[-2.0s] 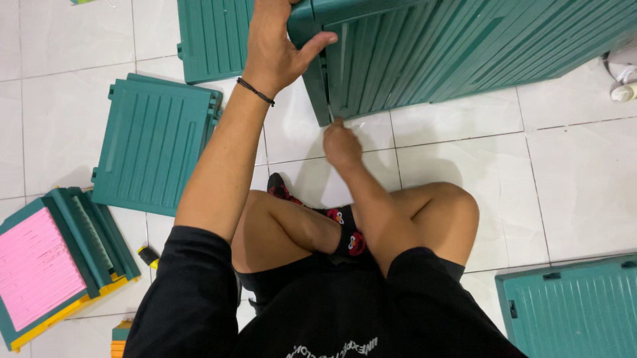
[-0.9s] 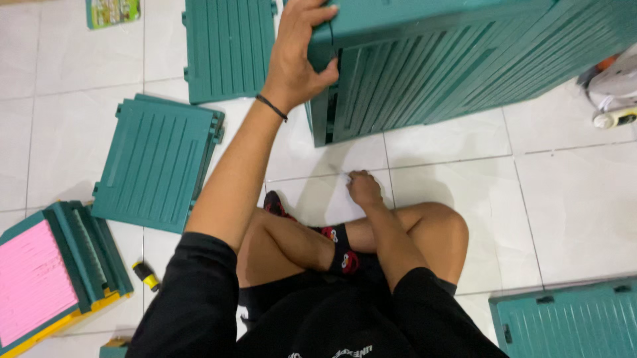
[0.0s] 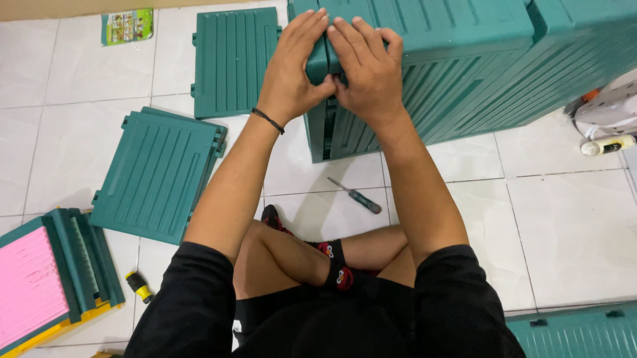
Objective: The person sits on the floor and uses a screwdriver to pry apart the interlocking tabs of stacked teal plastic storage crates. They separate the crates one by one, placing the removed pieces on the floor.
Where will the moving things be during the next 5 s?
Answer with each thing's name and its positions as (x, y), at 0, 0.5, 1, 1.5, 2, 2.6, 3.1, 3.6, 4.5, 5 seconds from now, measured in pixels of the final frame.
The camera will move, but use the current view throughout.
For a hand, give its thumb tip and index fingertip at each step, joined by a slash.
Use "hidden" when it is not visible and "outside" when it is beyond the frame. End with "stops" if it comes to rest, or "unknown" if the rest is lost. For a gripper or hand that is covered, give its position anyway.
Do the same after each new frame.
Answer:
teal and grey screwdriver: (358, 197) (358, 197) (358, 197) (351, 193) (357, 197) (408, 111) outside outside outside outside
stacked teal plastic crates: (463, 65) (459, 68) (462, 75) (452, 84) (466, 70) (488, 27) (427, 71) (424, 64) (484, 3) (437, 48)
teal crate end panel with attached side panel: (317, 94) (312, 97) (314, 86) (311, 83) (314, 74) (314, 55) (314, 51) (314, 47) (314, 59) (313, 57)
left hand: (329, 79)/(327, 21) (328, 94)/(324, 31) (337, 119)/(297, 70) (324, 121)/(297, 83) (325, 112)/(285, 40) (336, 86)/(316, 3) (334, 81)/(315, 7) (334, 76)/(312, 6) stops
right hand: (335, 68)/(329, 26) (345, 74)/(333, 38) (383, 130)/(405, 108) (358, 200)/(366, 186) (372, 205)/(374, 196) (411, 133)/(425, 113) (398, 6)/outside (385, 1)/outside (337, 25)/(338, 13) outside

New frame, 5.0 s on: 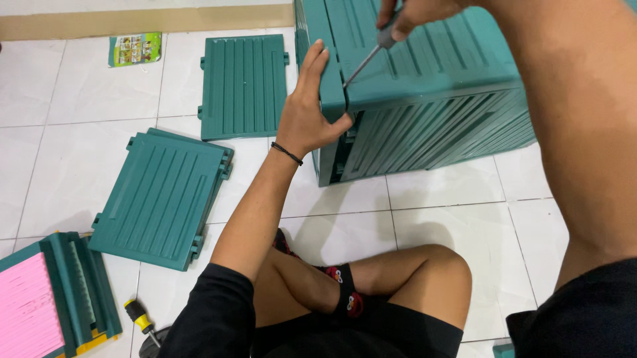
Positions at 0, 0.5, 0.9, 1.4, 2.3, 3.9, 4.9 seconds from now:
teal and grey screwdriver: (383, 42) (343, 45) (393, 6) (385, 2) (372, 14) (361, 6) (384, 16)
stacked teal plastic crates: (448, 89) (430, 104) (512, 56) (508, 48) (499, 62) (499, 52) (505, 49)
teal crate end panel with attached side panel: (328, 94) (331, 94) (327, 85) (321, 79) (322, 96) (330, 87) (330, 86)
left hand: (344, 112)/(326, 50) (345, 113)/(329, 50) (344, 118)/(324, 54) (336, 123)/(321, 57) (337, 123)/(322, 53) (346, 120)/(329, 56) (348, 122)/(332, 55)
right hand: (392, 42)/(386, 27) (331, 29)/(356, 7) outside (338, 8)/(346, 11) (319, 21)/(330, 22) outside outside

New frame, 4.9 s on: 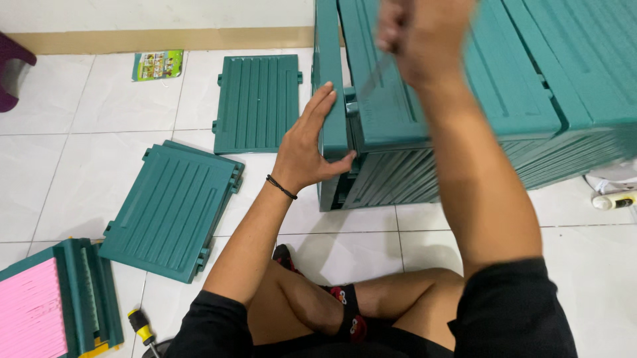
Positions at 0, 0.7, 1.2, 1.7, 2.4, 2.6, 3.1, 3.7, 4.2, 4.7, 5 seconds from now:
teal and grey screwdriver: (378, 70) (494, 151) (554, 158) (577, 255) (535, 284) (562, 275) (624, 263) (635, 267) (500, 357) outside outside
stacked teal plastic crates: (508, 89) (528, 90) (530, 99) (526, 107) (512, 123) (511, 117) (505, 113) (522, 127) (521, 149) (537, 156) (543, 178)
teal crate end panel with attached side panel: (332, 119) (344, 135) (358, 132) (397, 193) (415, 207) (428, 209) (456, 222) (494, 241) (547, 267) (573, 289) (616, 322)
left hand: (350, 154)/(334, 92) (339, 131)/(350, 102) (412, 195)/(395, 151) (380, 105)/(360, 63) (351, 74)/(336, 71) (355, 89)/(339, 91) (373, 140)/(352, 131) (424, 208)/(394, 184) (449, 236)/(414, 208) (410, 249)/(417, 209) (453, 283)/(468, 241)
right hand: outside/(392, 17) (470, 142)/(490, 120) (531, 145)/(555, 121) (526, 235)/(567, 222) (498, 259)/(549, 245) (522, 258)/(559, 240) (581, 243)/(616, 219) (624, 246)/outside (494, 356)/(504, 343) outside outside

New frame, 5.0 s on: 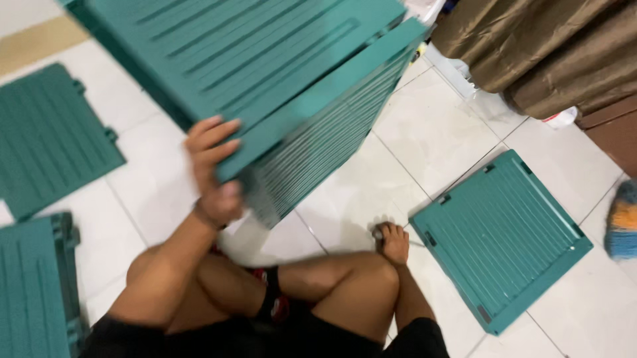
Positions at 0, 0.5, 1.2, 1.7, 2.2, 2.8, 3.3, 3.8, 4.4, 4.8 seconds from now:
teal and grey screwdriver: (384, 237) (495, 161) (397, 95) (389, 107) (384, 110) (380, 113) (386, 109) (373, 93) (351, 67) (393, 78)
stacked teal plastic crates: (239, 55) (170, 98) (159, 89) (161, 82) (168, 76) (166, 82) (162, 82) (158, 79) (153, 78) (146, 77)
teal crate end panel with attached side panel: (323, 134) (343, 177) (343, 177) (341, 173) (349, 170) (355, 174) (353, 170) (354, 170) (346, 184) (355, 174)
left hand: (236, 182)/(233, 141) (312, 130)/(315, 104) (324, 154)/(327, 100) (316, 195)/(331, 106) (320, 194)/(332, 106) (326, 198)/(334, 110) (325, 196)/(332, 107) (325, 197)/(332, 108) (322, 201)/(330, 109) (321, 203)/(328, 110)
right hand: (383, 234)/(388, 224) (524, 142)/(526, 143) (439, 27)/(427, 50) (442, 42)/(419, 62) unknown

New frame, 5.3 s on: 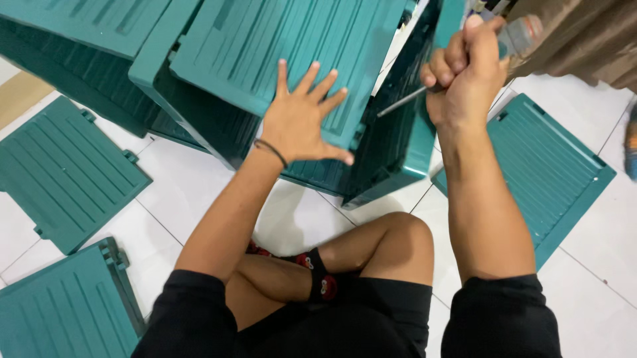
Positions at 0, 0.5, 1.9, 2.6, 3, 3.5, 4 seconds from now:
teal and grey screwdriver: (448, 80) (480, 82) (409, 198) (430, 184) (424, 186) (465, 195) (516, 224)
stacked teal plastic crates: (189, 70) (192, 77) (218, 90) (214, 75) (206, 69) (200, 62) (203, 59)
teal crate end panel with attached side panel: (408, 114) (408, 114) (420, 128) (437, 118) (431, 117) (474, 122) (500, 137)
left hand: (358, 166)/(349, 84) (337, 136)/(346, 88) (252, 152)/(222, 129) (175, 87)/(166, 51) (169, 84)/(157, 46) (161, 80)/(146, 35) (156, 74)/(141, 25)
right hand: (472, 20)/(466, 43) (524, 42)/(506, 69) (378, 188)/(422, 172) (412, 172)/(428, 178) (405, 174)/(425, 185) (444, 179)/(458, 190) (490, 205)/(510, 206)

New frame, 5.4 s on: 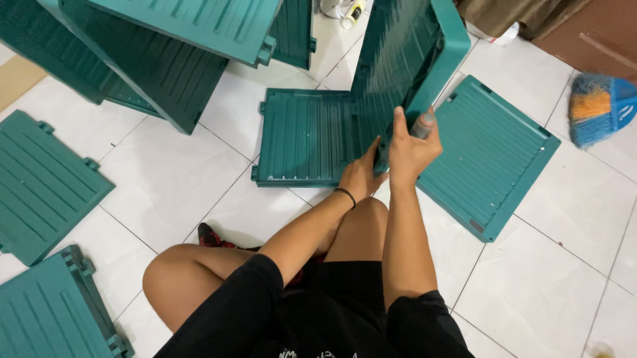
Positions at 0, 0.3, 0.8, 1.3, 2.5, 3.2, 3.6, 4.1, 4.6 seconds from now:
teal and grey screwdriver: (423, 125) (454, 103) (423, 195) (405, 162) (412, 113) (394, 182) (381, 178) (361, 169) (358, 172)
teal crate end panel with attached side panel: (403, 70) (410, 67) (397, 81) (379, 86) (364, 93) (375, 108) (374, 103) (365, 74) (362, 98)
left hand: (390, 175)/(376, 137) (407, 159)/(391, 131) (428, 123)/(400, 106) (384, 127)/(372, 101) (341, 136)/(338, 123) (344, 132)/(345, 115) (341, 130)/(339, 114) (332, 122)/(328, 106) (330, 132)/(324, 113)
right hand: (402, 108)/(424, 102) (426, 93)/(451, 75) (396, 189)/(419, 172) (387, 153)/(405, 141) (403, 103)/(404, 97) (396, 200)/(405, 188) (381, 193)/(390, 186) (364, 184)/(368, 174) (359, 188)/(362, 179)

